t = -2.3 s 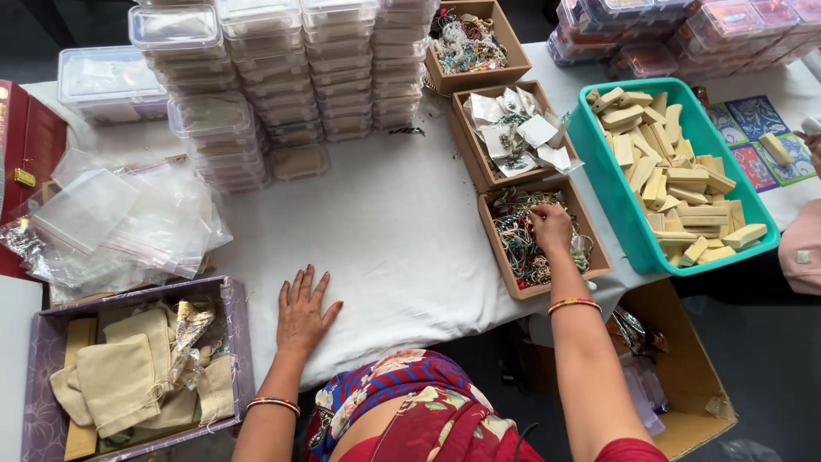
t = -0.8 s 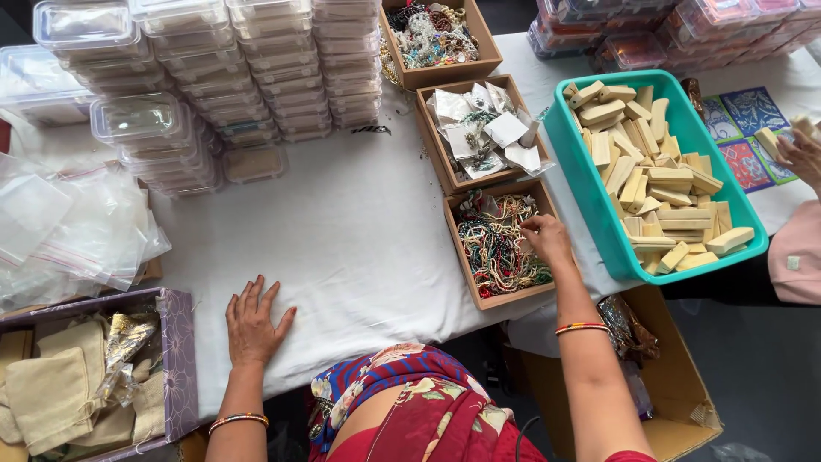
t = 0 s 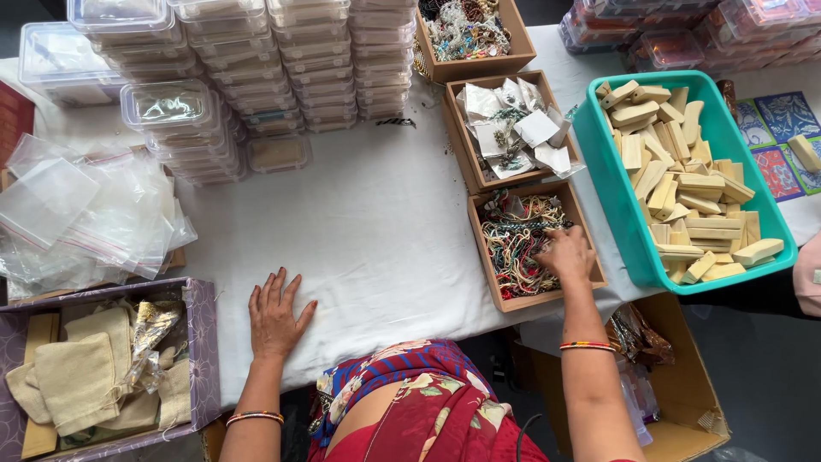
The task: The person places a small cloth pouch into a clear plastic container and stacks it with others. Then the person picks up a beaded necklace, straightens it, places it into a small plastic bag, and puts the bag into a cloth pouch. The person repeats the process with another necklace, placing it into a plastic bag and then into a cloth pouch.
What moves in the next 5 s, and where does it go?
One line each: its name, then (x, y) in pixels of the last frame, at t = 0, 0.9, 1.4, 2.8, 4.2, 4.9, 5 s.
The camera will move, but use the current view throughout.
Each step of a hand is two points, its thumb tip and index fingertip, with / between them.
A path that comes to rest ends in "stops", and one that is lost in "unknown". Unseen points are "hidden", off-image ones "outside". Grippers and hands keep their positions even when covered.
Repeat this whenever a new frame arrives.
pale beaded necklace: hidden hidden hidden (522, 44) (472, 183) (333, 260) (339, 258)
cream and brown bead strands: hidden hidden hidden (556, 20) (555, 248) stops
left hand: (316, 302)/(298, 276) (326, 259)/(314, 257) (361, 229)/(349, 211) (358, 243)/(344, 227) (359, 277)/(348, 259) (281, 291)/(269, 271) (286, 282)/(286, 269)
right hand: (545, 254)/(550, 235) (495, 94)/(495, 90) (517, 45)/(522, 47) (564, 40)/(565, 22) (477, 170)/(480, 171) (440, 241)/(441, 224) (408, 247)/(393, 227)

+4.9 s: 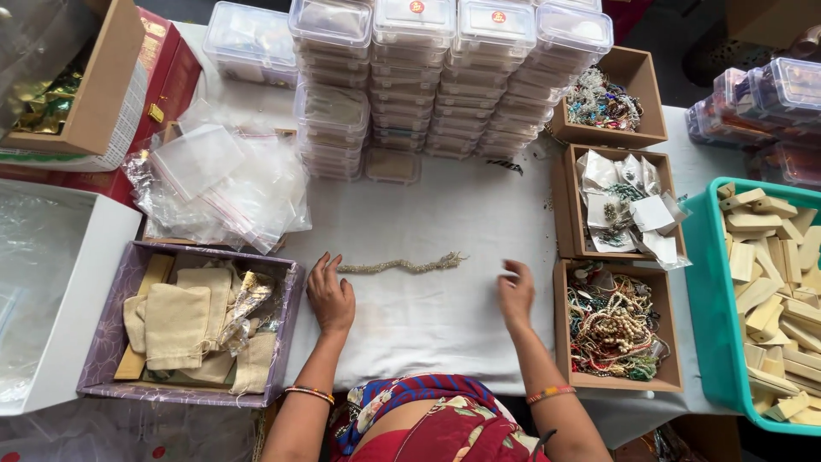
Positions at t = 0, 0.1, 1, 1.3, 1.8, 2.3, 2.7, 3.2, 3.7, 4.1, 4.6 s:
pale beaded necklace: (398, 266) (404, 266) (442, 253) (435, 255) (440, 257) (440, 257) (443, 254) (441, 261) (446, 249) (442, 271) (439, 235)
left hand: (343, 280)/(338, 258) (349, 273)/(353, 261) (392, 277)/(381, 244) (394, 283)/(379, 248) (374, 270)/(377, 264) (408, 268)/(391, 236) (399, 267)/(386, 238) (375, 264)/(386, 244) (423, 257)/(404, 222) (410, 305)/(391, 265) (417, 222)/(395, 193)
right hand: (502, 277)/(507, 261) (470, 274)/(462, 250) (407, 285)/(417, 245) (439, 283)/(442, 248) (510, 261)/(509, 257) (435, 275)/(443, 240) (470, 276)/(465, 252) (503, 261)/(496, 249) (448, 260)/(458, 226) (461, 310)/(474, 276) (462, 226)/(478, 201)

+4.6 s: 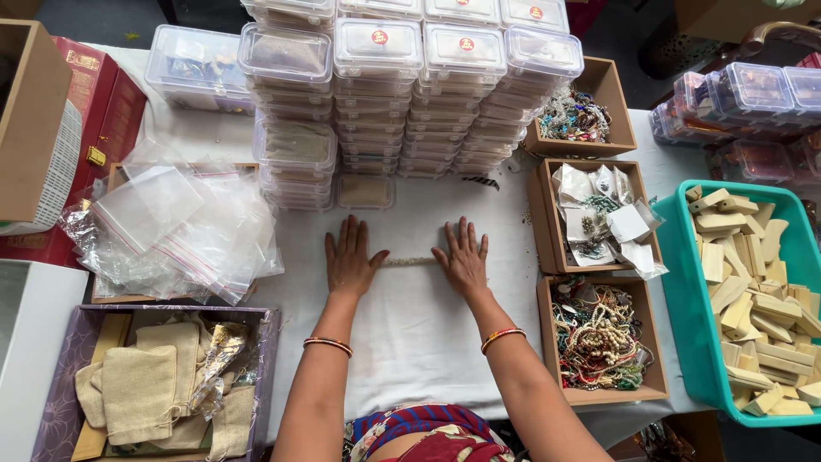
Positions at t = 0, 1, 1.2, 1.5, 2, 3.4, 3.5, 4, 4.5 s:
pale beaded necklace: (410, 262) (403, 274) (407, 307) (402, 262) (414, 281) (429, 281) (417, 280) (406, 285) (410, 283)
left hand: (387, 251)/(362, 221) (379, 297)/(356, 260) (381, 358)/(361, 317) (375, 309)/(355, 273) (365, 302)/(362, 277) (405, 279)/(406, 280) (399, 266)/(402, 266) (398, 276)/(404, 275) (405, 270)/(409, 279)
right hand: (434, 249)/(448, 222) (423, 295)/(429, 261) (436, 352)/(442, 313) (447, 285)/(452, 253) (460, 283)/(465, 255) (415, 282)/(420, 275) (410, 294)/(419, 292) (409, 299)/(415, 289) (412, 266)/(415, 262)

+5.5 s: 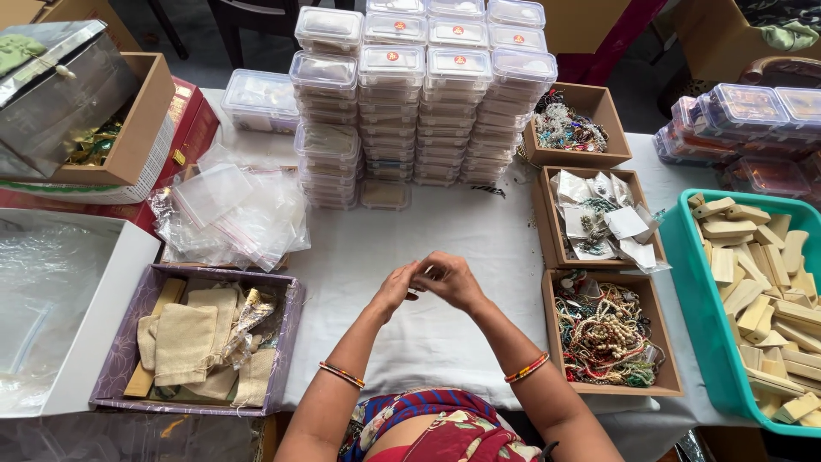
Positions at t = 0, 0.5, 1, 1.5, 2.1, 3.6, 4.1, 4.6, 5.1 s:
left hand: (416, 260)/(427, 278) (417, 259)/(426, 276) (412, 254)/(415, 269) (410, 259)/(406, 278) (410, 256)/(410, 275) (409, 257)/(403, 252) (419, 275)/(424, 259) (427, 278)/(434, 252) (421, 275)/(391, 234)
right hand: (415, 277)/(419, 273) (435, 260)/(434, 257) (424, 271)/(424, 265) (416, 277)/(421, 264) (417, 281)/(418, 265) (417, 279)/(420, 270) (420, 277)/(425, 271) (432, 265)/(433, 263) (431, 267)/(435, 261)

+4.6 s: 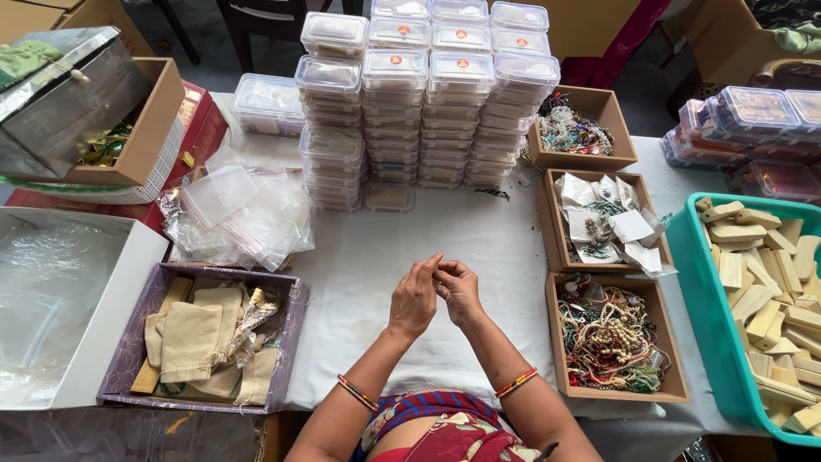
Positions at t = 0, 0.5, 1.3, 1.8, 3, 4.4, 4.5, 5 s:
pale beaded necklace: (435, 278) (429, 273) (422, 272) (423, 272) (446, 298) (446, 286) (445, 283) (455, 302)
beige cloth pouch: (190, 343) (190, 343) (190, 343) (190, 343) (190, 343) (405, 260) (411, 262) (207, 255)
left hand: (429, 281)/(436, 255) (422, 278)/(394, 237) (420, 273)/(416, 259) (418, 274)/(416, 257) (188, 363)/(196, 342) (420, 274)/(426, 268) (422, 281)/(432, 272) (256, 268)/(256, 263)
right hand: (434, 268)/(435, 266) (433, 270)/(437, 264) (430, 270)/(431, 263) (429, 270)/(436, 243) (452, 291)/(449, 285) (454, 283)/(452, 275) (456, 280)/(453, 271) (463, 297)/(460, 292)

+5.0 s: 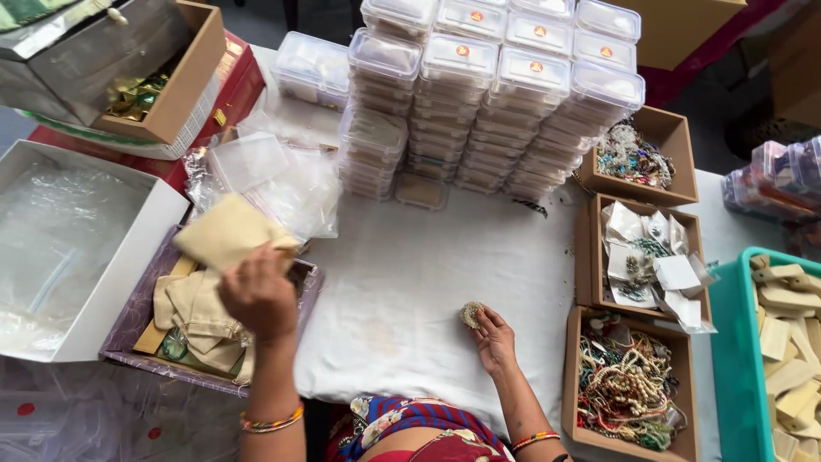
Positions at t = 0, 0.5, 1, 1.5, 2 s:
beige cloth pouch: (233, 234) (224, 266) stops
small clear plastic bag: (249, 162) (249, 162) (251, 175) (385, 223) (445, 285)
left hand: (280, 251)/(280, 246) (241, 214)/(243, 193) (252, 200)/(242, 166) (361, 218)/(365, 210) (418, 292)/(423, 268)

